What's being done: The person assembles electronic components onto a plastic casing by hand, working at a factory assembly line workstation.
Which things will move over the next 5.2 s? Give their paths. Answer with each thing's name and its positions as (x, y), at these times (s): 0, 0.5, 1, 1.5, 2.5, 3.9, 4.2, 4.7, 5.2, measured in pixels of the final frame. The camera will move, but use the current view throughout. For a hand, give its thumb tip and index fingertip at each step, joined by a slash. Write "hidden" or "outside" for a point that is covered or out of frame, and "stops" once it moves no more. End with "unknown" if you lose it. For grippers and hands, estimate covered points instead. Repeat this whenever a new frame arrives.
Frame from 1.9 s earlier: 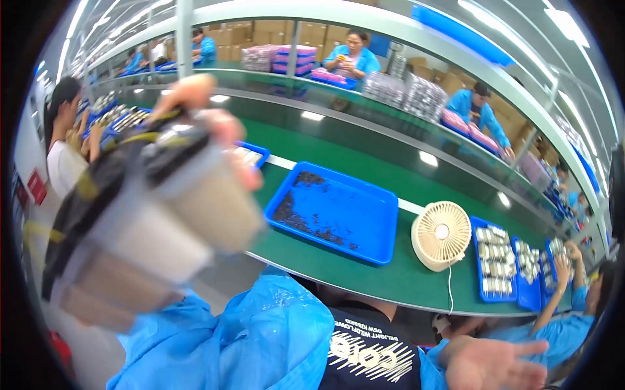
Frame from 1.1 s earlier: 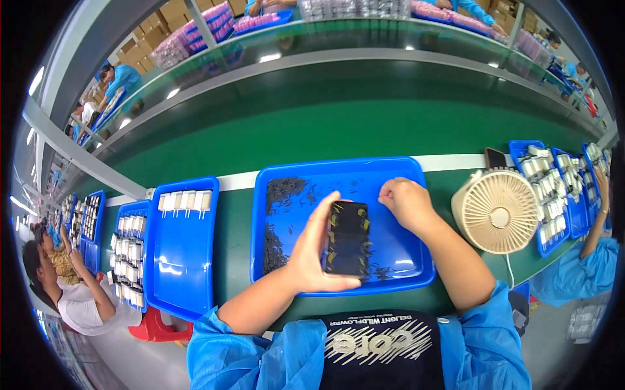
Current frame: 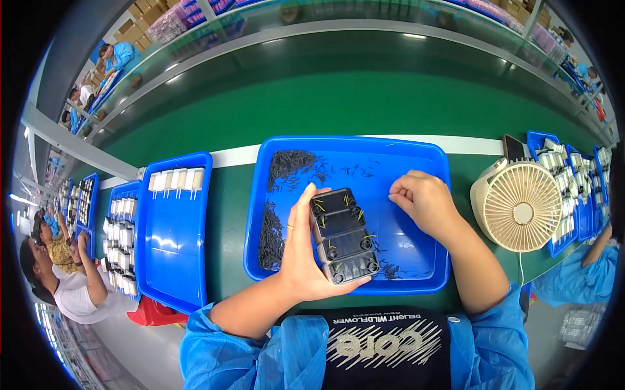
stack of white and black plastic casings with yellow wires: (343, 236) (346, 237) (347, 239) (359, 248) (364, 253) (369, 257) (366, 256) (369, 259) (370, 262)
left hand: (365, 277)/(308, 187) (367, 279)/(315, 188) (367, 273)/(316, 189) (371, 275)/(338, 199) (370, 274)/(354, 206) (375, 282)/(358, 207) (374, 289)/(347, 203) (376, 290)/(356, 206) (376, 292)/(357, 210)
right hand: (393, 198)/(395, 193) (375, 186)/(378, 183) (396, 232)/(391, 225) (401, 234)/(397, 228) (403, 237)/(399, 218) (394, 247)/(396, 241) (396, 245)/(400, 239) (391, 251)/(392, 245) (393, 261)/(391, 253)

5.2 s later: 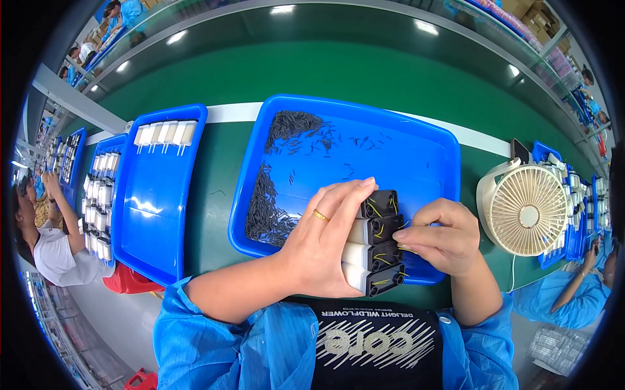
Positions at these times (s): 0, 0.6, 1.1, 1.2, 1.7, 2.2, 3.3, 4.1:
stack of white and black plastic casings with yellow wires: (374, 242) (374, 242) (371, 247) (373, 248) (350, 218) (349, 221) (366, 222) (376, 241)
left hand: (374, 277)/(371, 180) (374, 268)/(373, 183) (370, 277)/(367, 186) (371, 277)/(370, 189) (356, 254)/(312, 145) (362, 254)/(315, 152) (365, 254)/(352, 163) (369, 260)/(384, 193)
right hand: (397, 244)/(399, 235) (393, 232)/(404, 224) (404, 229)/(408, 220) (402, 231)/(404, 224) (386, 244)/(385, 232) (380, 247)/(383, 238) (403, 204)/(406, 198) (398, 234)/(400, 228)

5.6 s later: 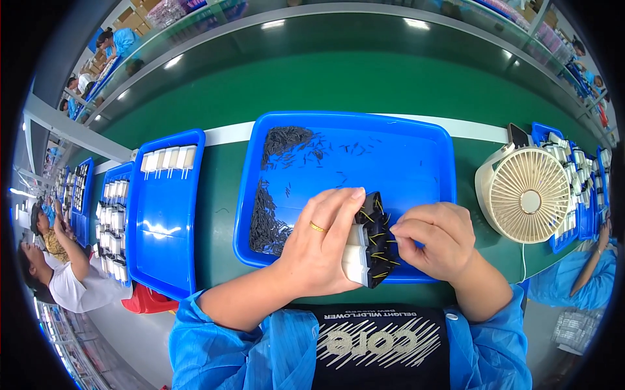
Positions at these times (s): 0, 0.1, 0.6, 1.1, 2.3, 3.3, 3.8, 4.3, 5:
stack of white and black plastic casings with yellow wires: (367, 240) (369, 239) (370, 240) (370, 238) (371, 243) (373, 252) (354, 226) (356, 225) hidden
left hand: (371, 264)/(361, 190) (373, 265)/(363, 190) (373, 264)/(364, 190) (367, 258)/(369, 194) (369, 259)/(374, 196) (375, 272)/(380, 205) (368, 259)/(338, 171) (369, 256)/(328, 166) unknown
right hand: (397, 235)/(397, 227) (398, 233)/(397, 229) (397, 236)/(396, 227) (393, 242)/(391, 230) (383, 247)/(384, 240) (381, 253)/(394, 239) (401, 224)/(407, 208) (382, 240)/(386, 236) (397, 215)/(398, 209)

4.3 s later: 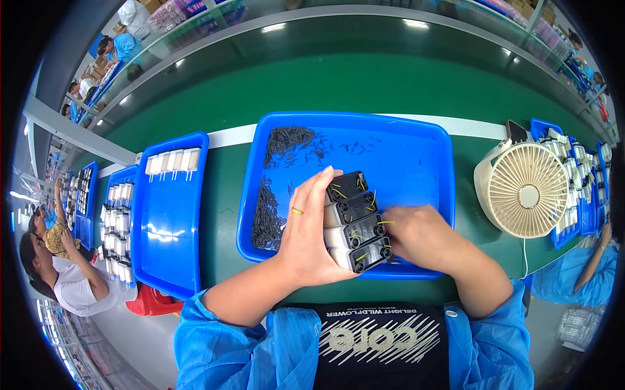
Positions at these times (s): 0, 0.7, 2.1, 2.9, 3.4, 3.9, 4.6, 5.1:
right hand: (382, 238)/(386, 234) (396, 212)/(396, 206) (387, 224)/(391, 216) (394, 235)/(395, 226) (399, 228)/(387, 214) (404, 232)/(383, 220) (381, 218)/(382, 214) (404, 208)/(399, 199)

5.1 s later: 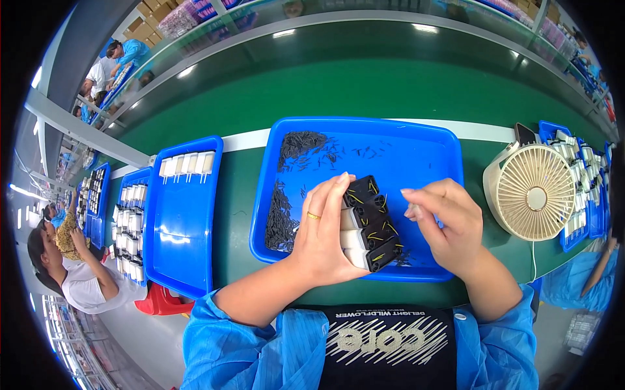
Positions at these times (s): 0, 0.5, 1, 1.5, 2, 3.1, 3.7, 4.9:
stack of white and black plastic casings with yellow wires: (368, 224) (374, 230) (376, 232) (376, 232) (377, 233) (377, 236) (372, 232) hidden
left hand: (381, 251)/(344, 173) (379, 252)/(359, 179) (381, 255)/(363, 182) (379, 254)/(364, 184) (381, 255)/(365, 184) (383, 264)/(370, 187) (384, 258)/(352, 176) unknown
right hand: (413, 210)/(408, 201) (404, 239)/(408, 230) (393, 246)/(396, 237) (390, 248)/(393, 237) (390, 246)/(393, 235) (400, 256)/(390, 245) (395, 259)/(381, 236) (387, 241)/(388, 232)

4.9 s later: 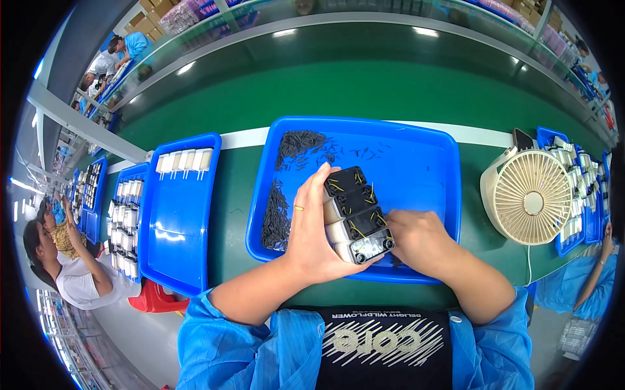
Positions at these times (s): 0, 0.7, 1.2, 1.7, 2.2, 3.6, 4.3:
right hand: (383, 242)/(384, 233) (403, 246)/(402, 240) (406, 237)/(412, 232) (406, 228)/(412, 222) (399, 238)/(403, 231) (397, 231)/(403, 220) (397, 241)/(400, 232)

